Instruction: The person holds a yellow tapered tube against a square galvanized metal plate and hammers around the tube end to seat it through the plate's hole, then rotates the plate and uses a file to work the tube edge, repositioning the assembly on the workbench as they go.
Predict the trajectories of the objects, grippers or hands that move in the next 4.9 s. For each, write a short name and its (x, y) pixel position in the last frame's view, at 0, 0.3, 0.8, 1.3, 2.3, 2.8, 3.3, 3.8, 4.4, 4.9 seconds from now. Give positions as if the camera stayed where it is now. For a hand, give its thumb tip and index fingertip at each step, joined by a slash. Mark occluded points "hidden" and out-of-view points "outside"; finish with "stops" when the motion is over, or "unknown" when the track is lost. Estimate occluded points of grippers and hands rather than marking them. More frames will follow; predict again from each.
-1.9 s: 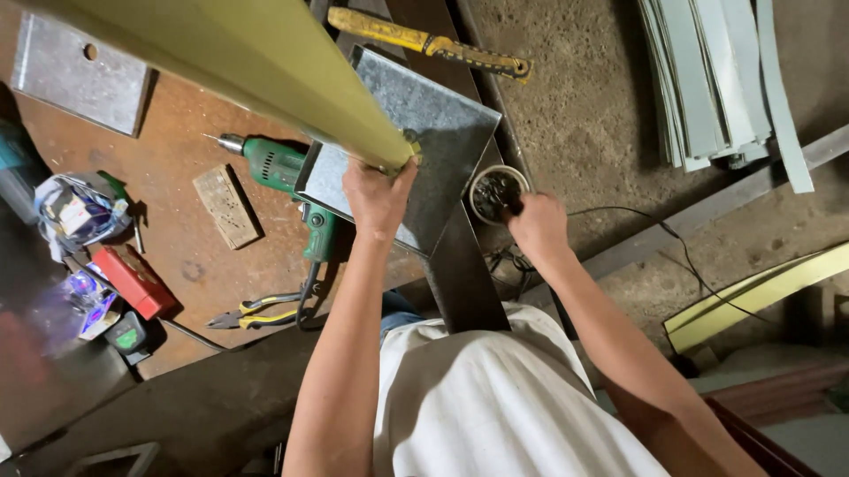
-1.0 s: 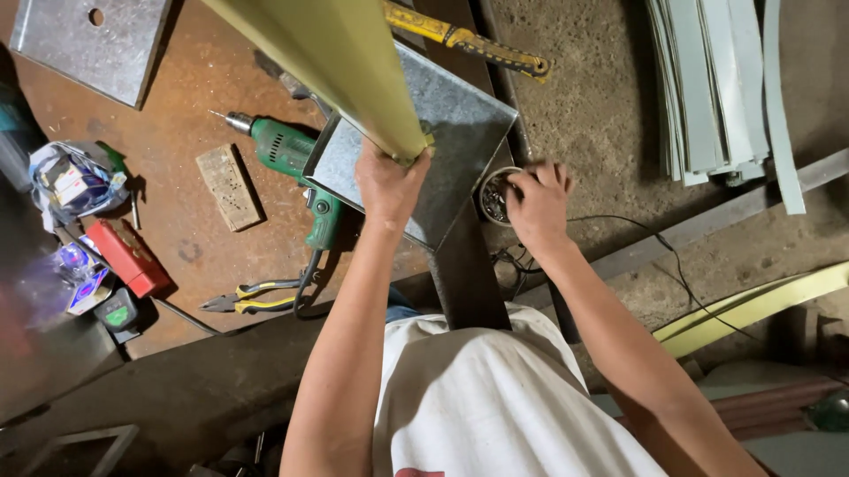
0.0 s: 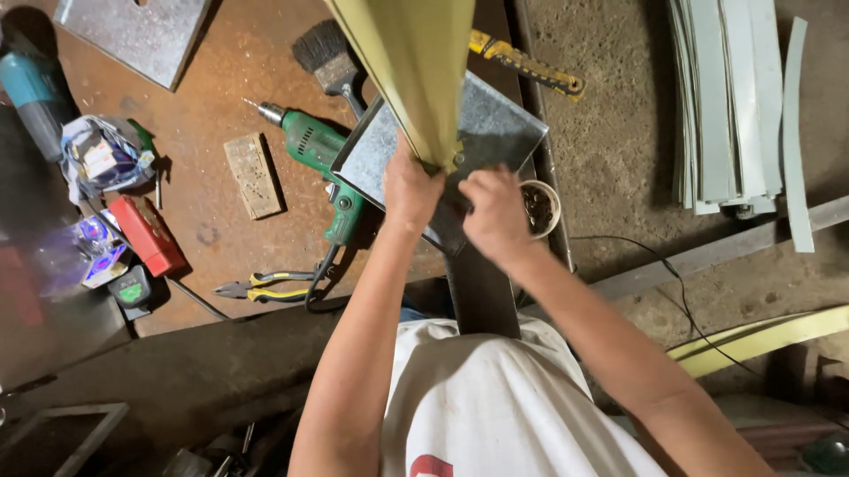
yellow tapered tube with square metal base plate: (427, 122) (429, 126) (430, 123) (433, 124) (435, 118) (438, 123) (441, 127) (449, 125) (454, 120) (455, 114)
yellow-handled hammer: (488, 48) (488, 48) (488, 48) (488, 48) (519, 204) (505, 215) (502, 215) (498, 221) (506, 211) (497, 138)
left hand: (444, 168)/(418, 126) (442, 167)/(422, 126) (443, 163)/(417, 133) (442, 164)/(420, 130) (457, 151)/(418, 134) (461, 161)/(416, 130) (454, 166)/(419, 132) (453, 174)/(421, 146) (456, 166)/(431, 142) (432, 135)/(444, 132)
right hand: (466, 204)/(459, 189) (459, 204)/(452, 196) (472, 171)/(460, 159) (495, 91)/(513, 54) (514, 222)/(523, 239) (501, 229)/(513, 242) (501, 230)/(517, 239) (497, 229)/(517, 236) (501, 228)/(519, 236) (484, 157)/(497, 146)

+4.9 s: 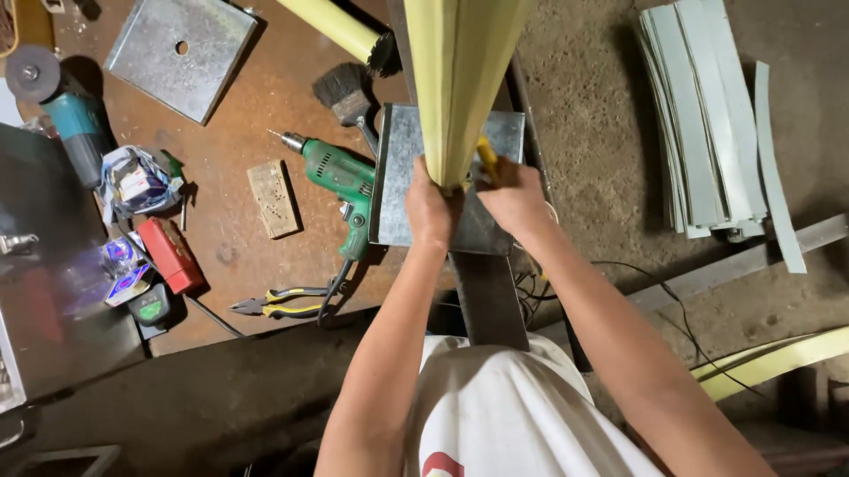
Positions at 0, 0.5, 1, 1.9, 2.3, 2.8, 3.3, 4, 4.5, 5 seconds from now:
yellow-handled hammer: (488, 159) (472, 175) (534, 195) (510, 223) (539, 207) (509, 227) (522, 217) (524, 224) (543, 220) (522, 234)
left hand: (431, 162)/(442, 159) (453, 187)/(428, 162) (452, 188)/(426, 160) (467, 182)/(437, 162) (463, 180)/(435, 161) (462, 188)/(432, 165) (463, 189)/(434, 162) (470, 189)/(438, 169) (473, 185)/(446, 152) (476, 179)/(463, 149)
right hand: (479, 181)/(491, 171) (463, 183)/(473, 180) (518, 217)/(526, 211) (507, 239)/(526, 248) (523, 225)/(531, 241) (513, 245)/(531, 252) (519, 234)/(540, 242) (515, 241)/(535, 242) (533, 236)/(548, 254) (523, 257)/(538, 252)

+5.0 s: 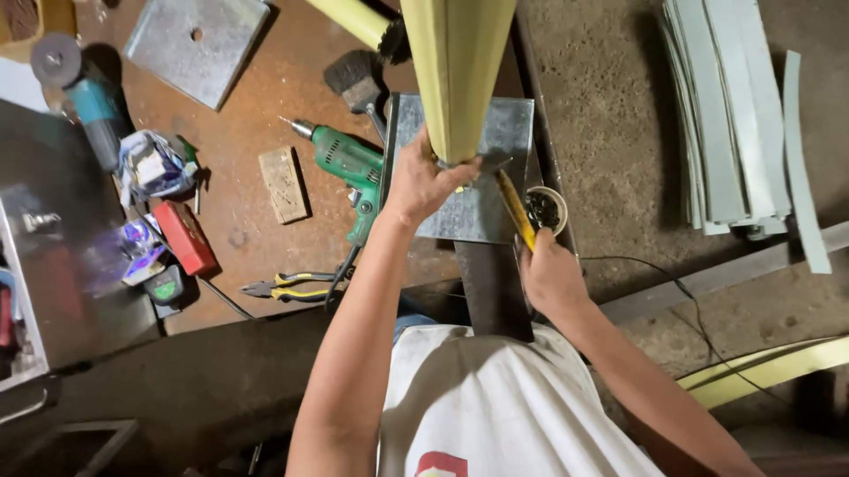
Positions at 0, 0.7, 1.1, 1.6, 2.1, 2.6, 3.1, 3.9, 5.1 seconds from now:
yellow tapered tube with square metal base plate: (455, 129) (448, 135) (399, 129) (237, 212) (230, 259) (282, 240) (262, 215) (317, 200) (319, 208)
yellow-handled hammer: (523, 223) (536, 214) (550, 211) (296, 207) (76, 230) (208, 234) (320, 202) (272, 178) (277, 163)
left hand: (475, 167)/(463, 136) (468, 178)/(439, 140) (437, 173)/(413, 148) (257, 164)/(232, 149) (215, 191)/(186, 177) (224, 188)/(249, 167) (165, 171)/(209, 160) (249, 176)/(276, 164) (276, 196)/(298, 185)
right hand: (523, 247)/(539, 241) (528, 229)/(540, 249) (536, 223)/(540, 238) (313, 176)/(329, 244) (107, 235)/(154, 264) (235, 263)/(259, 248) (338, 228)/(353, 209) (297, 197)/(306, 173) (293, 188)/(307, 162)

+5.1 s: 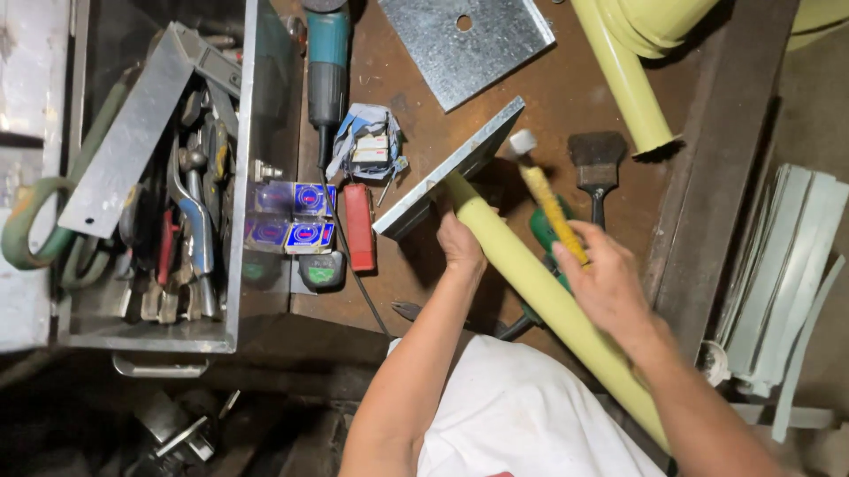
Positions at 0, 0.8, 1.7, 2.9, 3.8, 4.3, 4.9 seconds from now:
yellow tapered tube with square metal base plate: (497, 238) (507, 246) (471, 181) (450, 194) (475, 166) (477, 161) (489, 104)
yellow-handled hammer: (557, 219) (632, 240) stops
bent metal file with blue handle: (188, 201) (188, 201) (188, 201) (567, 234) (558, 146) (560, 143) (632, 144)
left hand: (455, 203)/(483, 203) (459, 170)/(491, 182) (470, 228)/(458, 205) (440, 238)/(443, 225) (477, 205)/(446, 185) (476, 207)/(443, 192) (497, 165)/(472, 144)
right hand: (556, 248)/(570, 224) (581, 258)/(587, 252) (262, 267)/(264, 231) (577, 332)/(582, 319) (589, 205)/(610, 214) (597, 204)/(617, 211) (629, 231)/(640, 237)

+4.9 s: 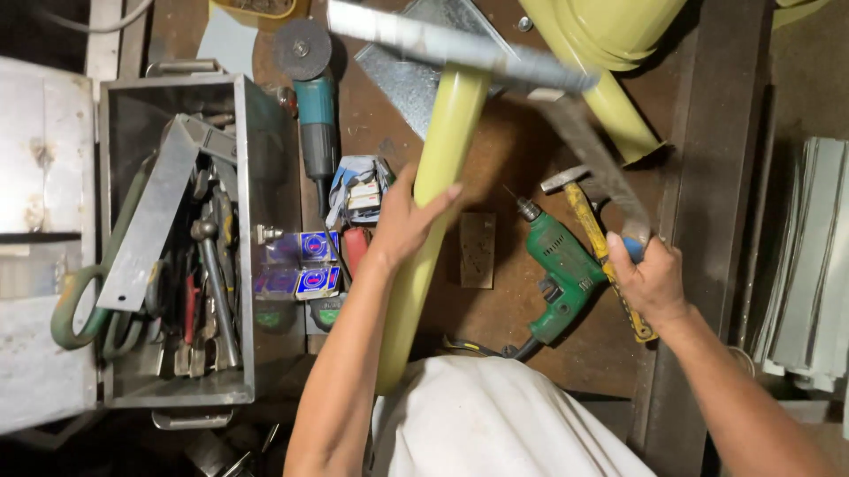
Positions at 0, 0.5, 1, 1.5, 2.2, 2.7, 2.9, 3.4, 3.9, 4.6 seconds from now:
yellow tapered tube with square metal base plate: (447, 139) (474, 43) (490, 79) (502, 200) (477, 217) (475, 189) (482, 189) (417, 85) (553, 24) (435, 24)
bent metal file with blue handle: (594, 159) (612, 192) (723, 168) (752, 169) (750, 189) (740, 180) (713, 189) (655, 211) hidden hidden
steel-handled ball-peen hammer: (218, 289) (218, 289) (218, 289) (218, 289) (218, 289) (218, 289) (218, 289) (218, 289) (218, 289) (230, 260)
left hand: (461, 197)/(439, 176) (496, 104)/(465, 75) (492, 157)/(467, 116) (483, 151)/(459, 114) (443, 176)/(427, 148) (445, 176)/(430, 150) (446, 175)/(432, 148) (433, 204)/(419, 180) (310, 277)/(292, 262) (192, 274)/(179, 261)
right hand: (609, 240)/(622, 244) (624, 261)/(642, 273) (697, 252)/(717, 239) (711, 262)/(716, 272) (709, 278)/(710, 294) (756, 303)/(767, 295) unknown

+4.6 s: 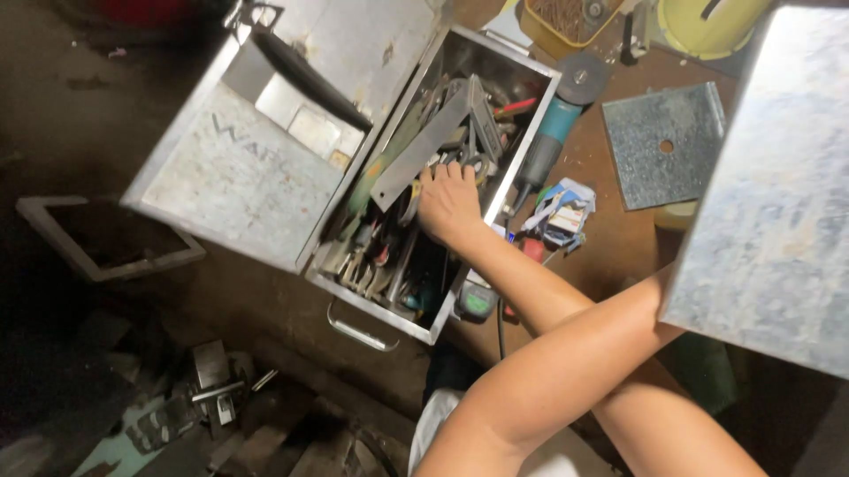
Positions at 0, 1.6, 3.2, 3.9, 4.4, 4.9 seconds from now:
yellow tapered tube with square metal base plate: (776, 192) (656, 279) (847, 349) (643, 243) (608, 236) (619, 251)
bent metal file with blue handle: hidden hidden hidden (753, 338) (693, 302) (788, 303)
steel-handled ball-peen hammer: (414, 238) outside hidden (546, 380) (586, 365) (586, 365)
left hand: (400, 235)/(391, 217) (603, 263)/(604, 250) (830, 308)/(815, 294) (635, 281)/(613, 246) (612, 262)/(584, 237) (620, 281)/(589, 250)
right hand: (428, 191)/(429, 175) outside unknown

